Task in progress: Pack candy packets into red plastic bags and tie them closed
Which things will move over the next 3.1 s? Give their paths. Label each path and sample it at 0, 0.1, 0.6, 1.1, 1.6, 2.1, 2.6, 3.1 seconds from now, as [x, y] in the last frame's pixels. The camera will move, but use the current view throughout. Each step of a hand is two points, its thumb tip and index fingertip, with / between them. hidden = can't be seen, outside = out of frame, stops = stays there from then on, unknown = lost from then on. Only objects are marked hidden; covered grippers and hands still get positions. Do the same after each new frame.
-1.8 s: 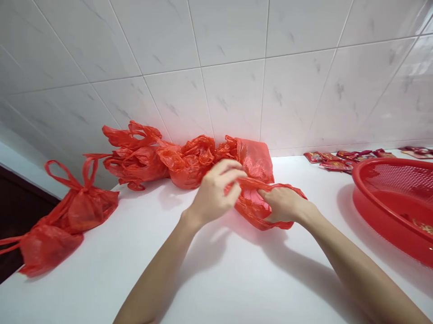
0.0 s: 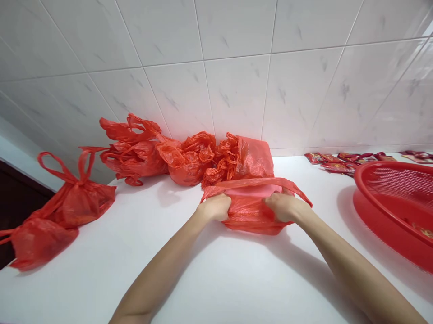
red plastic bag: [254, 207] [256, 209] [262, 216] [253, 211] [254, 211] [251, 212] [254, 211] [256, 207]
left hand: [222, 218]/[223, 221] [227, 221]/[225, 224] [242, 208]/[245, 215] [222, 219]/[226, 219] [241, 219]/[240, 220] [227, 228]/[233, 212] [240, 220]/[236, 216] [238, 219]/[242, 215]
right hand: [284, 216]/[274, 217] [274, 217]/[265, 214] [278, 210]/[270, 212] [278, 211]/[261, 199] [280, 205]/[267, 209] [276, 213]/[260, 196] [274, 216]/[257, 197] [273, 212]/[263, 197]

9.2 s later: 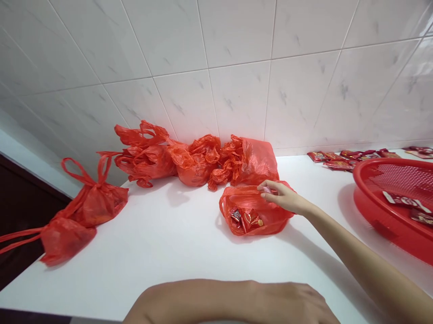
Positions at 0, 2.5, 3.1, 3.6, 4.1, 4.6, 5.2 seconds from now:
dark red candy packet with white label: hidden [323, 180] [271, 210] [267, 209] [259, 208] [260, 211] [259, 213]
right hand: [259, 194]/[259, 193] [319, 173]/[324, 177] [268, 218]/[258, 199] [270, 215]/[259, 198] [268, 214]/[261, 200] [270, 214]/[262, 204] [266, 215]/[266, 220]

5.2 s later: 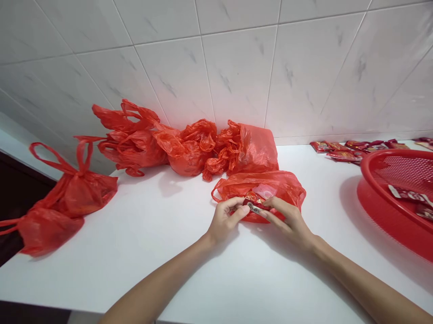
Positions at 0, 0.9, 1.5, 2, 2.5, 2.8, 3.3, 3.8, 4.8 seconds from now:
pink candy packet: [265, 192] [265, 192] [265, 192] [265, 192] [263, 200] [259, 206] [259, 203] [260, 210] [261, 214]
dark red candy packet with white label: [255, 208] [268, 191] hidden hidden hidden hidden hidden hidden [273, 200]
left hand: [249, 206]/[254, 207] [240, 206]/[244, 198] [243, 209]/[245, 193] [245, 205]/[248, 196] [246, 206]/[248, 192] [252, 204]/[253, 196] [248, 201]/[250, 196] [256, 211]/[256, 212] [260, 215]/[261, 222]
right hand: [262, 211]/[263, 215] [273, 191]/[280, 207] [264, 208]/[256, 203] [270, 200]/[268, 204] [266, 200]/[267, 204] [264, 206]/[265, 198] [263, 209]/[260, 215] [260, 214]/[262, 222] [257, 220]/[260, 227]

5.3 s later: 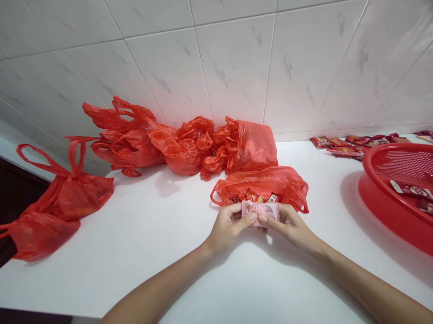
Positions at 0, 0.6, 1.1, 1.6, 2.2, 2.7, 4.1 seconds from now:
left hand: [261, 213]/[260, 219] [261, 212]/[264, 215] [260, 211]/[254, 224] [259, 212]/[252, 226] [259, 211]/[253, 225] [260, 215]/[258, 226] [262, 219]/[255, 234]
right hand: [258, 219]/[260, 227] [262, 209]/[263, 221] [259, 217]/[260, 223] [258, 217]/[256, 219] [260, 219]/[260, 201] [261, 221]/[262, 192] [263, 224]/[262, 204]

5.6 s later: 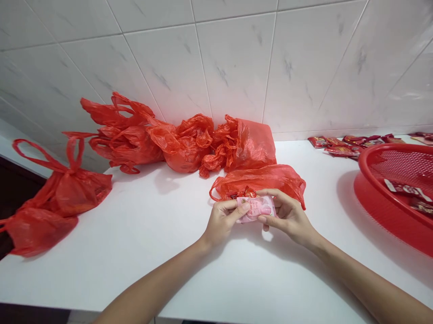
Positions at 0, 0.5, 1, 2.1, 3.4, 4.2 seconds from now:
pink candy packet: [256, 209] [257, 209] [261, 202] [262, 201] [267, 193] [262, 188]
left hand: [252, 202]/[248, 220] [252, 204]/[249, 222] [251, 207]/[256, 207] [236, 206]/[237, 190] [241, 204]/[249, 200] [244, 203]/[248, 193]
right hand: [259, 217]/[256, 195] [264, 203]/[259, 199] [269, 196]/[264, 193] [270, 196]/[265, 191] [270, 189]/[272, 185] [261, 205]/[256, 190]

